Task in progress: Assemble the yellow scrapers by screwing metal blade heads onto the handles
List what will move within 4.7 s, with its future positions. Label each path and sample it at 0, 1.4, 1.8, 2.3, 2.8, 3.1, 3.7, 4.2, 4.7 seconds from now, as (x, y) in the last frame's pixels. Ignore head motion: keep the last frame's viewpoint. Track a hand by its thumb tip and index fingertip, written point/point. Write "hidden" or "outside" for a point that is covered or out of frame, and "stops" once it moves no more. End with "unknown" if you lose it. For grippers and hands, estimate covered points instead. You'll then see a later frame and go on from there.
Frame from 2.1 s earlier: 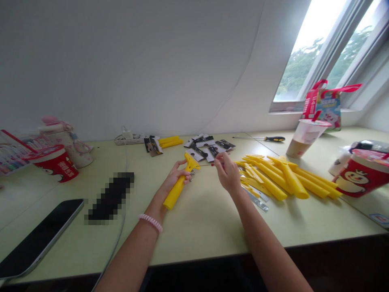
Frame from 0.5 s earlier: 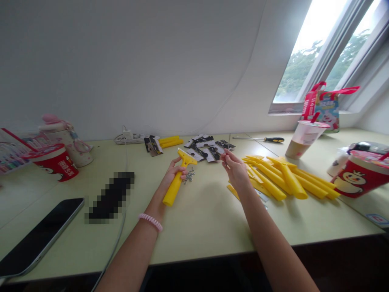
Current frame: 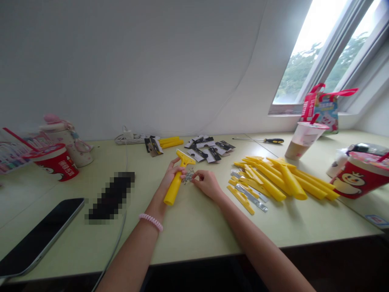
yellow scraper: (176, 182) (177, 183) (177, 182) (178, 184) (187, 191) (186, 191) (183, 185) stops
small red and clear screwdriver: (194, 180) (194, 184) (195, 183) (201, 169) (211, 158) (206, 163) (214, 163) (216, 159) (213, 159)
left hand: (185, 168)/(180, 156) (186, 169)/(182, 156) (185, 169)/(181, 156) (189, 172)/(187, 157) (200, 181)/(201, 166) (200, 181)/(201, 167) (193, 172)/(190, 159) stops
right hand: (194, 180)/(192, 179) (196, 183)/(191, 184) (198, 184)/(193, 183) (200, 169)/(200, 171) (204, 165)/(204, 166) (204, 166)/(206, 167) (212, 162)/(212, 159) (218, 157)/(218, 156) (216, 158)/(215, 157)

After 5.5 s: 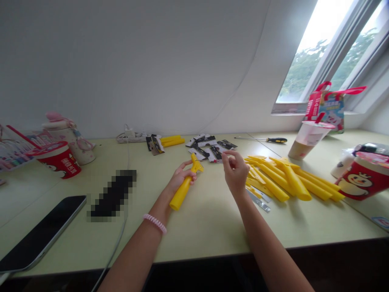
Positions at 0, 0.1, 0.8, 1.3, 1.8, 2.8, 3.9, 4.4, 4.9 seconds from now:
yellow scraper: (185, 186) (185, 186) (184, 186) (184, 185) (184, 186) (184, 186) (185, 185) (180, 176) (168, 156)
left hand: (196, 175)/(194, 161) (196, 174)/(193, 161) (194, 174)/(192, 161) (194, 175)/(192, 161) (195, 175)/(192, 162) (196, 174)/(193, 162) (196, 174)/(193, 163) (183, 163)/(183, 157) (161, 152)/(163, 148)

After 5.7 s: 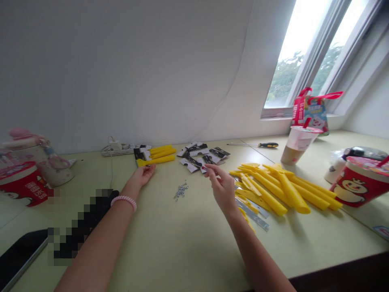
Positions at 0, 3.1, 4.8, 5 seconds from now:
small red and clear screwdriver: (205, 169) (212, 189) stops
left hand: (148, 168)/(149, 162) (160, 176)/(162, 174) stops

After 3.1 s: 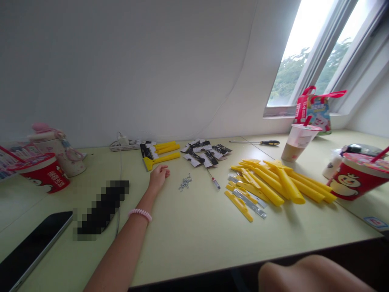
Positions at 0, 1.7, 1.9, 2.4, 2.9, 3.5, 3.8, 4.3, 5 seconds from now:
small yellow clamp plate: hidden hidden hidden (241, 177) (230, 165) (205, 175) (226, 184) hidden hidden
yellow scraper handle: (288, 184) (288, 184) (288, 184) (288, 184) (288, 184) (288, 184) (288, 184) (286, 179) (218, 172)
left hand: (166, 169)/(167, 168) (167, 170)/(169, 169) (167, 170)/(169, 169) (167, 171)/(169, 169) (179, 167)/(183, 164) (207, 182)/(204, 174) (230, 192)/(226, 183) (204, 176)/(207, 174) (203, 170)/(206, 171)

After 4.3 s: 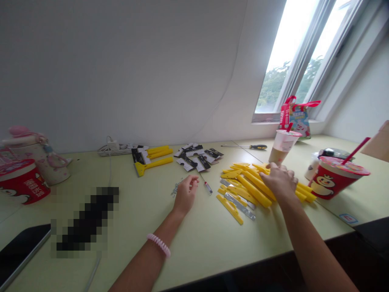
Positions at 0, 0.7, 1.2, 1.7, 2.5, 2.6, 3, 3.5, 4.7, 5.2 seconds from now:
yellow scraper handle: (272, 182) (209, 177) (172, 194) (172, 196) (175, 202) (175, 203) (175, 203) (176, 204) (177, 206) (178, 209)
long yellow blade cover strip: (230, 209) (230, 209) (230, 209) (230, 209) (223, 203) (223, 203) (220, 204) (230, 213) stops
metal scraper blade: hidden hidden hidden hidden (225, 183) (225, 183) (225, 183) hidden (200, 165) (201, 166)
left hand: (197, 181)/(200, 179) (195, 175)/(198, 175) (164, 172)/(167, 171) (167, 173)/(169, 173) (175, 173)/(176, 177) (176, 173)/(177, 177) (178, 174)/(179, 178) (178, 174)/(179, 178) (182, 175)/(183, 178) (187, 179)/(189, 181)
right hand: (261, 171)/(267, 169) (213, 185)/(211, 176) (199, 182)/(198, 178) (223, 186)/(221, 186) (228, 202)/(229, 209) (229, 201)/(229, 207) (224, 202)/(223, 208) unknown

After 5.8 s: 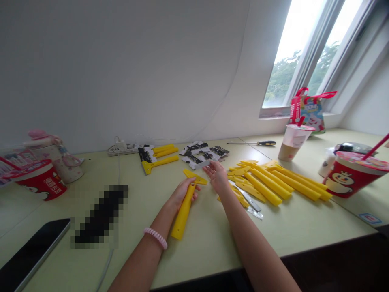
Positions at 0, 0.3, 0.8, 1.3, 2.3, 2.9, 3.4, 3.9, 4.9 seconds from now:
metal scraper blade: (204, 164) (205, 166) (197, 165) (192, 173) (188, 171) (185, 174) (184, 171) (182, 170) (185, 172)
left hand: (195, 177)/(197, 180) (195, 177)/(197, 180) (195, 176)/(198, 179) (193, 176)/(197, 177) (192, 173)/(193, 178) (185, 170)/(184, 173) stops
right hand: (210, 161)/(212, 163) (208, 161)/(210, 163) (206, 163)/(201, 166) (200, 169)/(199, 164) (194, 172)/(194, 171) (194, 174)/(194, 179) (194, 175)/(196, 180) (214, 173)/(213, 176) (247, 179)/(243, 176)

